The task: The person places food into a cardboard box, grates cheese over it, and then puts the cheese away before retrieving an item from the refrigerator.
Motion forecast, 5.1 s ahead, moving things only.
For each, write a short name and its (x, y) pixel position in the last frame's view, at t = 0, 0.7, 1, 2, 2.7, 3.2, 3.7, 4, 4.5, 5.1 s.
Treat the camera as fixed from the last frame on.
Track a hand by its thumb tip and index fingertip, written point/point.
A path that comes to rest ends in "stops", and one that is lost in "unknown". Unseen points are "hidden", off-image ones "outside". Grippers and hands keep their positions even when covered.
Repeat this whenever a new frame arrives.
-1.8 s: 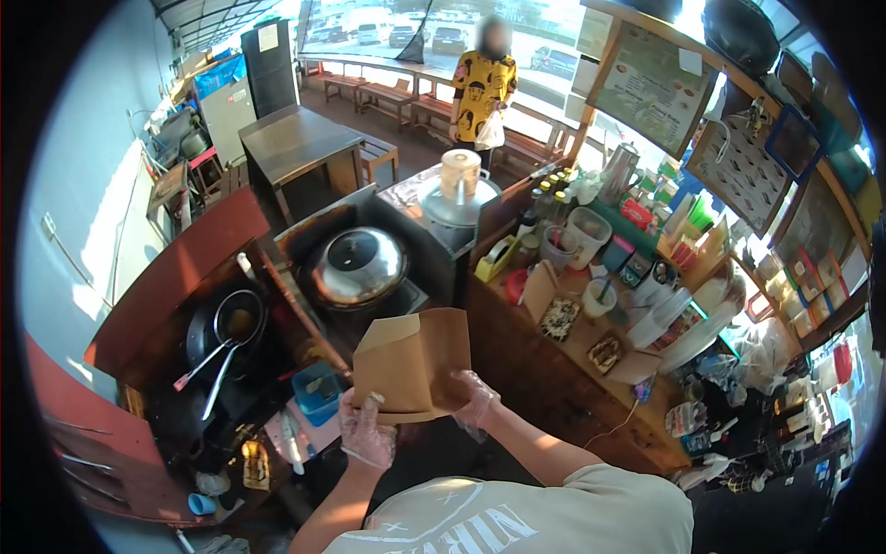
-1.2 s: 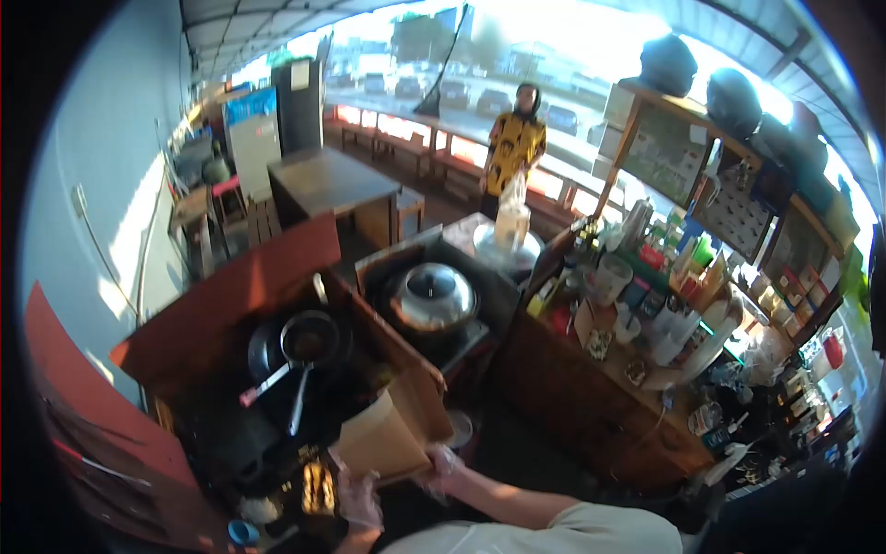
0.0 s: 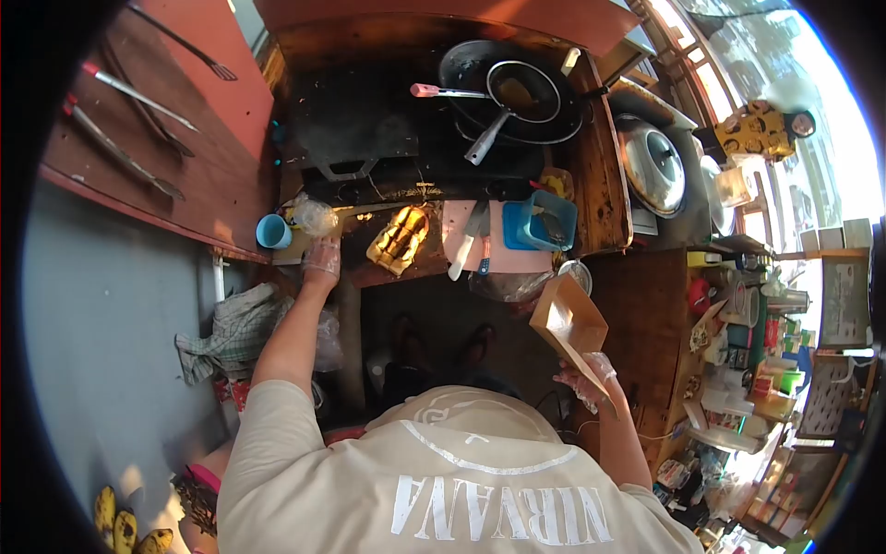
brown cardboard food box: (572, 330) (553, 309) (537, 300) (426, 277) (429, 271) (433, 273) (434, 275) (435, 271) (435, 263) (415, 252)
sliced banana toast: (399, 238) (399, 238) (399, 238) (399, 238) (399, 238) (399, 238) (399, 238) (399, 238) (382, 247) (378, 251)
dark cutting board: (389, 248) (389, 248) (389, 248) (365, 263) (367, 258) (374, 256) (377, 255) (377, 259) (375, 258) (367, 264)
left hand: (333, 252)/(335, 244) (327, 305)/(324, 288) (317, 315)/(311, 298) (315, 301)/(312, 282) (316, 289)/(316, 274) (319, 285)/(320, 268) (319, 279)/(322, 262) (314, 280)/(319, 266) (314, 289)/(315, 271) (317, 292)/(315, 272)
right hand: (574, 355)/(565, 352) (590, 292)/(592, 292) (559, 282)/(561, 278) (441, 259)/(446, 253) (443, 253)/(449, 246) (449, 245)/(455, 237) (463, 242)/(458, 236) (461, 249)/(459, 243) (442, 225)/(451, 214) (397, 286)/(352, 274)

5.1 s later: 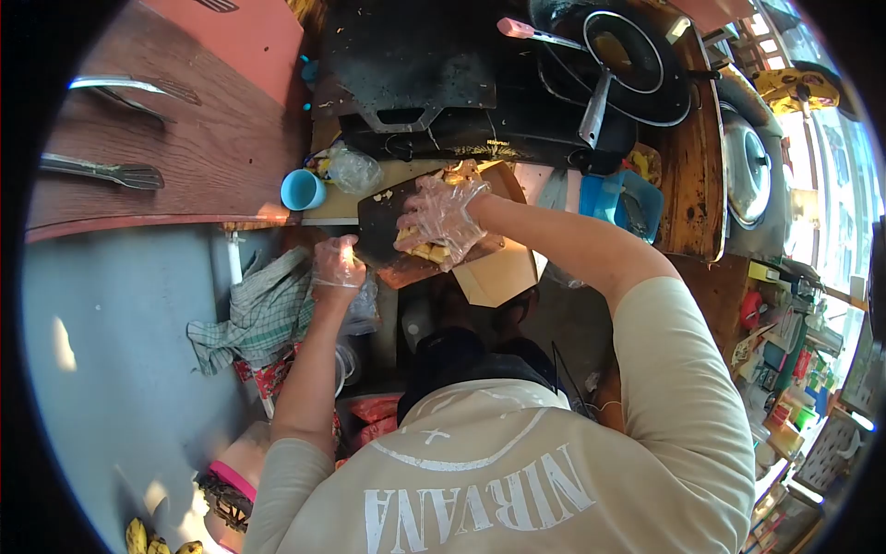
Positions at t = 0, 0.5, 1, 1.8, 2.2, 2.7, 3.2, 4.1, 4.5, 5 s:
brown cardboard food box: (496, 249) (496, 249) (496, 249) (507, 242) (513, 254) (473, 223) (484, 208) stops
sliced banana toast: (436, 226) (441, 220) (460, 206) (486, 210) (498, 223) (471, 196) (480, 196) stops
dark cutting board: (418, 233) (417, 232) (368, 276) (382, 260) (430, 208) (408, 208) hidden hidden hidden hidden
left hand: (355, 263)/(353, 240) (355, 262)/(355, 240) (311, 346)/(296, 319) (324, 314)/(315, 292) (377, 234)/(377, 209) (388, 235)/(383, 211) (452, 244)/(450, 231) (738, 415)/(741, 419) (726, 412)/(728, 414) (720, 404)/(722, 401)
right hand: (455, 270)/(401, 250) (430, 264)/(393, 225) (467, 233)/(444, 193) (548, 225)/(547, 219) (564, 243)/(561, 237) (515, 220)/(514, 222) (592, 301)/(583, 296) (671, 463)/(663, 465) (672, 463)/(665, 465) (666, 459)/(659, 458)

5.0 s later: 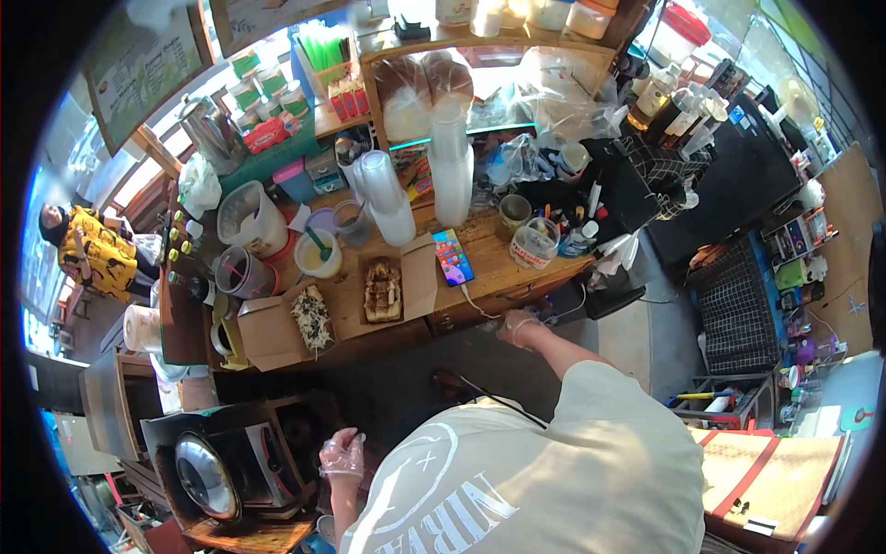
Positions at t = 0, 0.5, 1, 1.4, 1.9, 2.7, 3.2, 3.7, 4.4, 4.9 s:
wooden drawer: (507, 305) (501, 309) (501, 309) (501, 309) (501, 309) (501, 309) (501, 309) (501, 309) (515, 301) (522, 294)
left hand: (357, 439)/(354, 431) (343, 455)/(341, 445) (353, 509)/(348, 504) (370, 520)/(367, 513) (351, 481)/(348, 471) (296, 348)/(283, 331) (303, 406)/(284, 403) (361, 481)/(358, 475) (412, 441)/(405, 431) (406, 433)/(398, 424)
right hand: (504, 327)/(510, 328) (510, 331)/(517, 325) (442, 333)/(444, 328) (438, 340)/(439, 337) (495, 357)/(496, 357) (510, 348)/(505, 350) (516, 374)/(517, 377) (508, 356)/(503, 353) (522, 315)/(521, 310) (524, 314)/(523, 311)

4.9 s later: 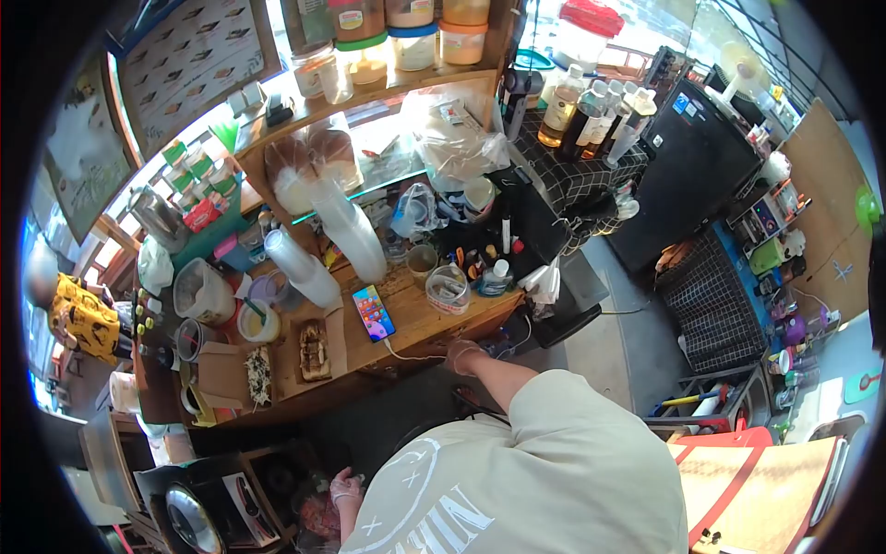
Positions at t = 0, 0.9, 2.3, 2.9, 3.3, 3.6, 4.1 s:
small refrigerator door: hidden hidden hidden (636, 135) (638, 119) (649, 139) (634, 114)
left hand: (355, 478)/(349, 470) (352, 507)/(349, 500) (451, 421)/(447, 414) (594, 345)/(587, 341) (637, 295)/(630, 293) (637, 295)/(627, 292) (643, 218)/(634, 219)
right hand: (453, 359)/(454, 355) (456, 376)/(457, 359) (647, 239)/(644, 239) (649, 156)/(644, 150) (651, 146)/(646, 140) (663, 141)/(661, 133) (644, 95)/(644, 93)

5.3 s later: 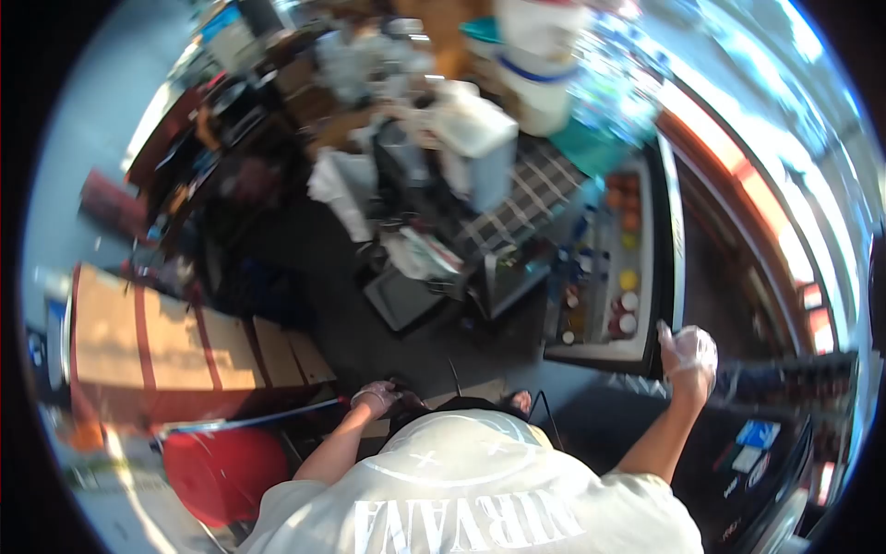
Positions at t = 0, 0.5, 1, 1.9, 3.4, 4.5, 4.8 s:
small refrigerator door: (620, 263) (448, 277) (263, 216) hidden hidden hidden hidden
left hand: (401, 395)/(393, 385) (296, 402)/(293, 398) (273, 359)/(275, 361) (232, 240)/(233, 239) (223, 194)/(224, 198) (242, 176)/(242, 180) (244, 165)/(247, 165)
right hand: (666, 329)/(677, 342) (504, 260)/(533, 294) (262, 241)/(263, 241) (258, 177)/(271, 176) (236, 133)/(244, 132) (244, 124)/(252, 124) (241, 108)/(248, 110)

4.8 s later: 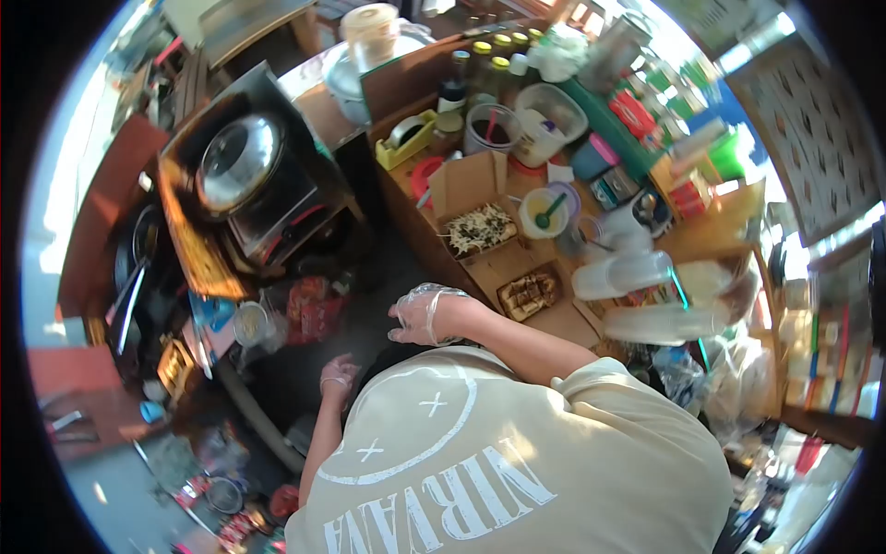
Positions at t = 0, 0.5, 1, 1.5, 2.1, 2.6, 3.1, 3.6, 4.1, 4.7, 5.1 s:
tall sleeve of plastic cups: (664, 323) (664, 323) (664, 323) (680, 328) (706, 359) (711, 349) (718, 344) (713, 356) (708, 359) (703, 358) (702, 350)
blue and clear plastic bag: (681, 377) (681, 377) (681, 377) (681, 377) (681, 377) (681, 377) (681, 377) (679, 367) (686, 358) (685, 342) (674, 346)
left hand: (353, 366)/(349, 354) (426, 217)/(414, 195) (458, 200)/(450, 176) (589, 252)/(594, 223) (679, 373)/(692, 359) (688, 350)/(701, 330) (709, 347)/(731, 327) (699, 345)/(721, 324) (683, 346)/(711, 325) (678, 346)/(705, 321) (694, 347)/(719, 321)
right hand: (398, 334)/(405, 322) (464, 320)/(469, 304) (617, 324)/(621, 322) (670, 323)/(688, 330) (733, 448)/(745, 465) (721, 393)/(722, 400) (728, 397)/(729, 407) (678, 376)/(685, 376) (694, 359)/(693, 362) (684, 343)/(687, 343) (675, 360)/(676, 350)

